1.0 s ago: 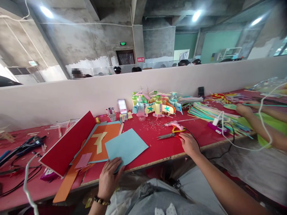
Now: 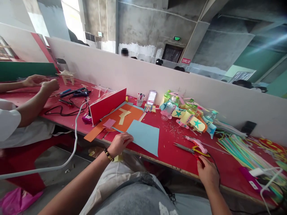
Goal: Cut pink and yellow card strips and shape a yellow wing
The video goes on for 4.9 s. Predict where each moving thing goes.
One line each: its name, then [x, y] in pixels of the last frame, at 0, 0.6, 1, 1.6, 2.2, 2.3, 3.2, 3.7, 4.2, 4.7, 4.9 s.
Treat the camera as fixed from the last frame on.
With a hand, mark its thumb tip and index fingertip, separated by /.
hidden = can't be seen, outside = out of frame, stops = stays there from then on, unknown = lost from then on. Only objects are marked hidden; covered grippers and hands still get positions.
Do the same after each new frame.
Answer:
light blue card sheet: [144, 136] [138, 112] [133, 109] [130, 120] [128, 117] [128, 116] [129, 116] [131, 113] stops
stack of coloured card sheets: [125, 117] [125, 117] [125, 117] [125, 117] [132, 111] [131, 110] stops
left hand: [133, 139]/[134, 141] [125, 103]/[125, 103] [121, 116]/[123, 116] [124, 134]/[123, 126] [124, 125]/[122, 126] [122, 123]/[121, 124] [126, 123]/[125, 125] [124, 118]/[121, 119] [125, 116]/[120, 119] [125, 114]/[119, 116] [124, 115]/[120, 118]

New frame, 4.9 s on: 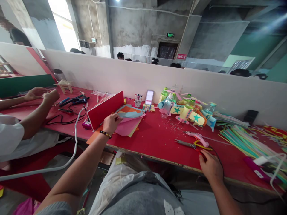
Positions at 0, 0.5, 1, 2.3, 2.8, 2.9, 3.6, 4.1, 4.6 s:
light blue card sheet: [130, 114] [135, 110] hidden [130, 120] stops
large pink card sheet: [128, 126] [128, 123] [128, 119] [171, 151] [168, 151] [168, 151] [161, 154] stops
orange card strip: [92, 138] [92, 138] [92, 138] [111, 125] [125, 103] [130, 102] [117, 122] [116, 117] [120, 115]
small pink card scrap: hidden hidden hidden [106, 136] [114, 128] [114, 128] [114, 128] [114, 128] [116, 129]
stack of coloured card sheets: [129, 110] [128, 109] hidden [128, 126] stops
left hand: [122, 117]/[118, 121] [121, 112]/[121, 113] [120, 101]/[121, 100] [107, 143]/[112, 136] [117, 104]/[117, 100] [122, 102]/[123, 97] [116, 131]/[115, 121] [117, 113]/[119, 109] [118, 132]/[119, 126]
right hand: [201, 155]/[201, 150] [201, 155]/[201, 150] [201, 155]/[201, 150] [177, 168]/[169, 164] [175, 170]/[169, 166] [175, 171]/[169, 167] [172, 176]/[164, 172] stops

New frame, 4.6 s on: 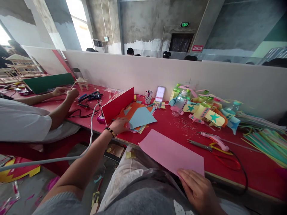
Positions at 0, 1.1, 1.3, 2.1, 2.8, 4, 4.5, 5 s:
large pink card sheet: [172, 153] [171, 156] [171, 155] [171, 155] [170, 156] [164, 151] hidden hidden
small pink card scrap: [128, 125] hidden hidden hidden [132, 113] stops
stack of coloured card sheets: [138, 122] [138, 122] [138, 122] [133, 116] stops
right hand: [185, 178]/[177, 172] [187, 182]/[178, 176] [186, 181]/[178, 175] [187, 181]/[178, 175] [188, 183]/[179, 176] [179, 174]/[170, 169] unknown

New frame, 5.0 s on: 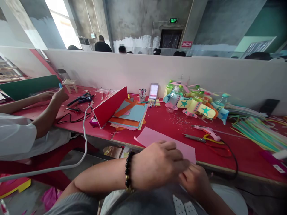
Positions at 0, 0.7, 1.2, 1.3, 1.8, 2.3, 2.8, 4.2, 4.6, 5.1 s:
large pink card sheet: hidden [161, 145] [160, 138] [160, 138] [158, 139] [158, 139] [166, 137] [190, 128] [192, 128] [195, 128]
left hand: [179, 178]/[182, 165] [144, 133]/[149, 137] [137, 133]/[147, 129] [137, 133]/[147, 129] [137, 132]/[146, 129] [140, 131]/[146, 129] [154, 138]/[156, 134] [164, 146]/[164, 135] [159, 127]/[157, 122] [160, 120]/[156, 114]

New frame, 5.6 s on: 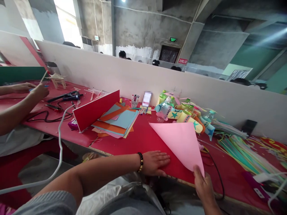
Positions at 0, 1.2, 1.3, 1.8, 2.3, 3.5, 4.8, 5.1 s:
large pink card sheet: [181, 141] [182, 140] [182, 141] [181, 140] [182, 141] [149, 149] [156, 148] [157, 147]
left hand: [166, 175]/[170, 157] [162, 156]/[161, 145] [164, 156]/[161, 143] outside/[185, 205] [179, 172]/[175, 154] [126, 151]/[131, 149] [133, 152]/[132, 147] [132, 151]/[131, 149]
right hand: [194, 165]/[188, 167] [194, 165]/[188, 167] [195, 165]/[188, 166] [194, 165]/[187, 165] [195, 165]/[189, 169] [168, 172]/[163, 167] [175, 161]/[176, 167] [175, 161]/[177, 167]

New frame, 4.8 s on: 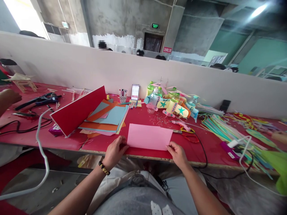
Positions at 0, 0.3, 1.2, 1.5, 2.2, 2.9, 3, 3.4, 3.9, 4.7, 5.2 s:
left hand: [128, 145]/[126, 141] [126, 145]/[125, 143] [120, 141]/[121, 141] [131, 149]/[132, 147] [129, 143]/[128, 137] [128, 143]/[129, 136] [129, 143]/[130, 136] [130, 143]/[131, 138] [130, 144]/[131, 140] [130, 144]/[131, 140] [134, 135]/[133, 129]
right hand: [167, 146]/[168, 150] [167, 145]/[169, 150] [167, 147]/[169, 150] [166, 152]/[167, 153] [165, 147]/[167, 151] [166, 147]/[165, 141] [166, 147]/[164, 142] [166, 147]/[164, 143] [166, 148]/[164, 143] [166, 148]/[164, 145] [162, 151]/[161, 147]

